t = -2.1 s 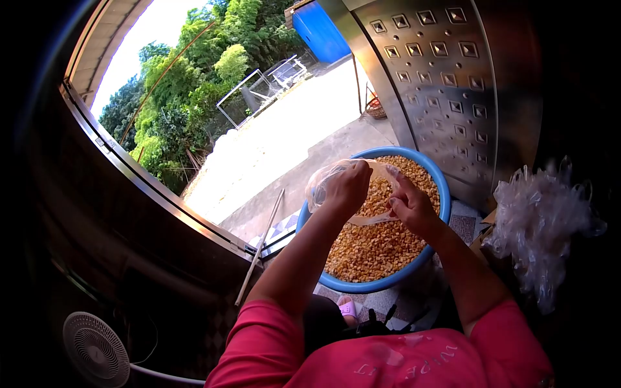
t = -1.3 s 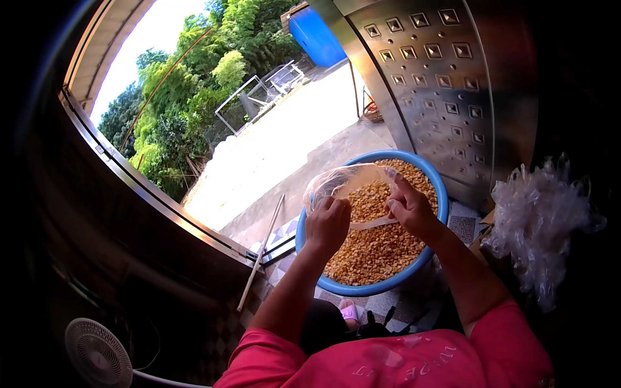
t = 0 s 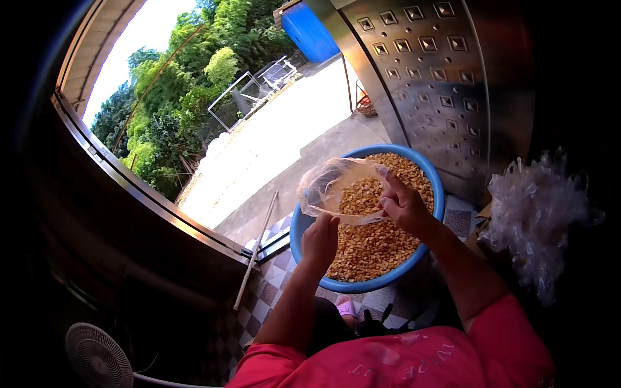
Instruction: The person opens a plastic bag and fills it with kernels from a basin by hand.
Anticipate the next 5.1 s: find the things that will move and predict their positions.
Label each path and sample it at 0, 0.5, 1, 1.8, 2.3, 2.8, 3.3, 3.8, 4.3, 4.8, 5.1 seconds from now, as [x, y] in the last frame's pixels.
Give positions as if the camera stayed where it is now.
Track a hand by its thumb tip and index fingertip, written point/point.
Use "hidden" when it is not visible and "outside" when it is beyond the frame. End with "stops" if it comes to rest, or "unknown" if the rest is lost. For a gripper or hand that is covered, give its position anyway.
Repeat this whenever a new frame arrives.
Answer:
clear plastic bag: [343, 191] [352, 192] [351, 190] [345, 191] [345, 190] [362, 192] [354, 191] [345, 190] [346, 189] [346, 188] [352, 190]
left hand: [336, 220]/[330, 225] [364, 172]/[355, 174] [342, 177]/[341, 177] [365, 254]/[358, 244] [348, 220]/[341, 221] [371, 165]/[369, 165] [353, 178]/[356, 174] [356, 253]/[349, 243] [373, 247]/[365, 238] [352, 208]/[344, 209] [346, 172]/[342, 174]

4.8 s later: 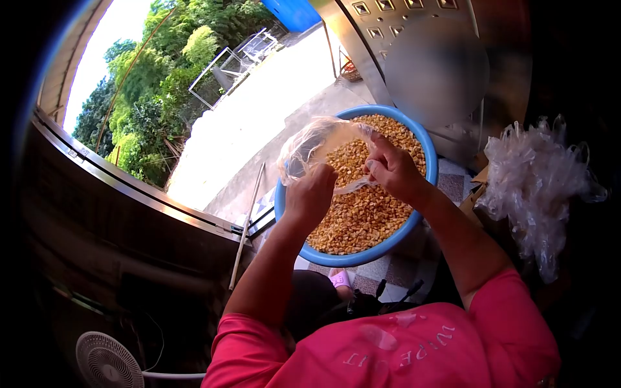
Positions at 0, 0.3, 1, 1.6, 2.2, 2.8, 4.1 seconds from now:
clear plastic bag: [327, 153] [334, 155] [332, 153] [327, 155] [327, 155] [342, 158] [326, 157]
left hand: [335, 175]/[327, 177] [328, 136]/[323, 138] [331, 168]/[325, 164] [343, 227]/[324, 226] [326, 182]/[319, 184] [348, 133]/[346, 132] [366, 226]/[368, 200]

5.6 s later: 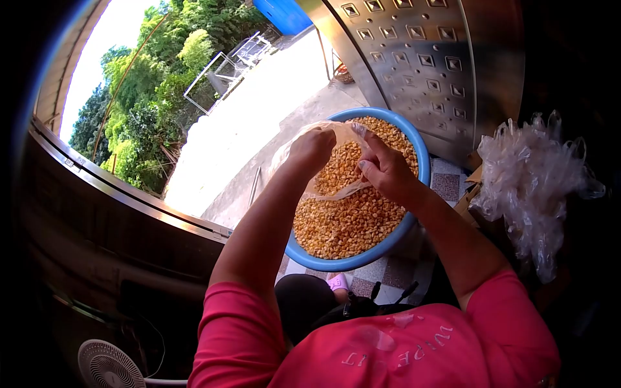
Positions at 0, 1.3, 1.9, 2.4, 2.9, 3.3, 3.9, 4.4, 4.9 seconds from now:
clear plastic bag: [330, 165] [335, 143] [334, 158] [314, 167] [289, 202] [295, 211] [249, 178] [275, 199] [277, 197]
left hand: [334, 142]/[331, 143] [283, 135]/[279, 123] [283, 184]/[284, 177] [259, 175]/[261, 176] [232, 184]/[235, 184] [232, 194]/[237, 191] [189, 172]/[204, 176] [230, 212]/[245, 208] [239, 226]/[249, 211]
right hand: [366, 163]/[358, 131] [392, 104]/[381, 89] [392, 119]/[380, 108] [378, 129]/[368, 118] [303, 115]/[291, 111] [324, 157]/[334, 156] [244, 93]/[246, 102] [305, 139]/[305, 147] [303, 147]/[304, 153]

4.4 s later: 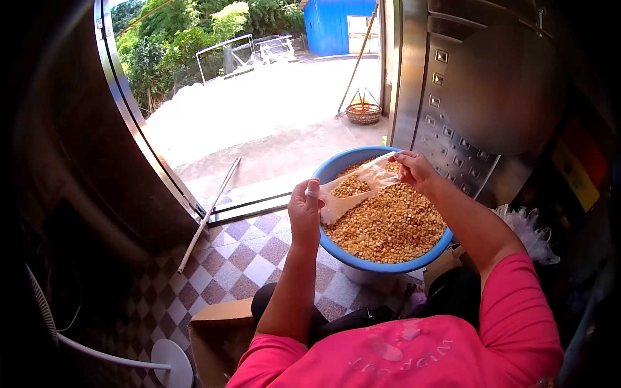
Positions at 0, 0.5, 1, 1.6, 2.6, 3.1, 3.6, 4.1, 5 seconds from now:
clear plastic bag: [353, 190] [351, 190] [345, 191] [341, 190] [342, 180] [350, 178] [350, 182] [350, 182] [338, 184]
left hand: [314, 181]/[319, 184] [314, 199]/[320, 190] [308, 200]/[320, 192] [304, 199]/[316, 190] [310, 191]/[318, 181] [315, 196]/[323, 184] [316, 200]/[321, 186] [329, 204]/[333, 191] [335, 212]/[334, 195]
right hand: [395, 155]/[390, 161] [385, 160]/[380, 165] [377, 166]/[369, 155] [358, 187]/[349, 167] [355, 176]/[341, 149] [362, 191]/[345, 173] [381, 218]/[386, 212] [382, 212]/[390, 214] [358, 177]/[352, 178]

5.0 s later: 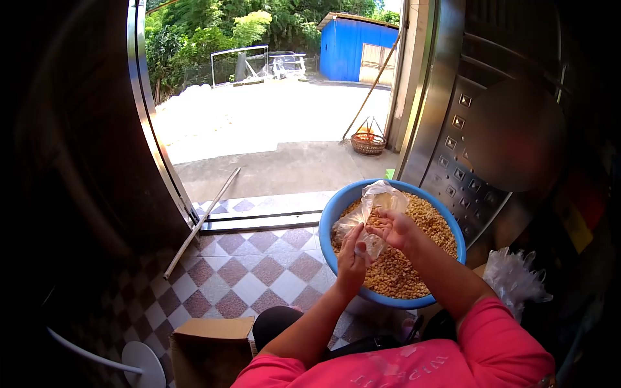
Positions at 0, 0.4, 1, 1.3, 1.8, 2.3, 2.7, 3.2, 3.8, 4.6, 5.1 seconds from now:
clear plastic bag: [366, 215] [365, 215] [369, 218] [370, 217] [369, 216] [368, 212] [370, 218] [377, 223] [381, 220] [386, 220] [377, 221]
left hand: [360, 244]/[361, 226] [361, 243]/[360, 226] [357, 243]/[357, 227] [356, 242]/[356, 226] [358, 243]/[358, 227] [359, 243]/[360, 225] [359, 242]/[359, 227] [363, 241]/[366, 243] [356, 230]/[359, 239] [354, 233]/[367, 243] [356, 233]/[367, 243]
right hand: [381, 210]/[373, 210] [373, 223]/[366, 213] [379, 273]/[379, 259] [383, 268]/[383, 263] [391, 231]/[383, 233] [374, 215]/[368, 210] [383, 215]/[381, 199] [413, 210]/[412, 202] [414, 203]/[409, 198] [405, 268]/[406, 258] [401, 217]/[393, 215]

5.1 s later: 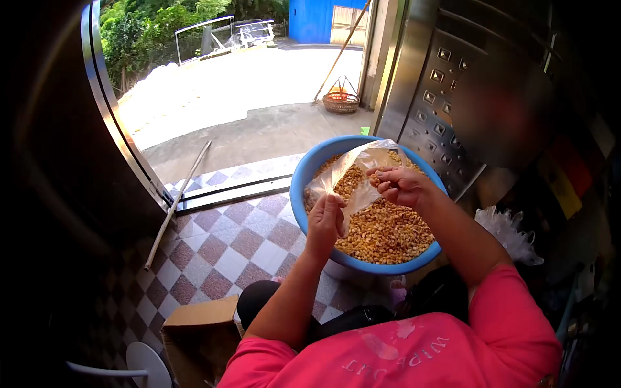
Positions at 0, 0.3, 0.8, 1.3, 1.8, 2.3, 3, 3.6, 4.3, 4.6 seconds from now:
right hand: [378, 174]/[370, 172] [362, 165]/[355, 161] [366, 169]/[360, 165] [369, 234]/[367, 222] [382, 210]/[377, 211] [366, 166]/[357, 164] [373, 172]/[369, 171] [377, 237]/[383, 228] [374, 182]/[372, 187] [361, 157]/[354, 159]

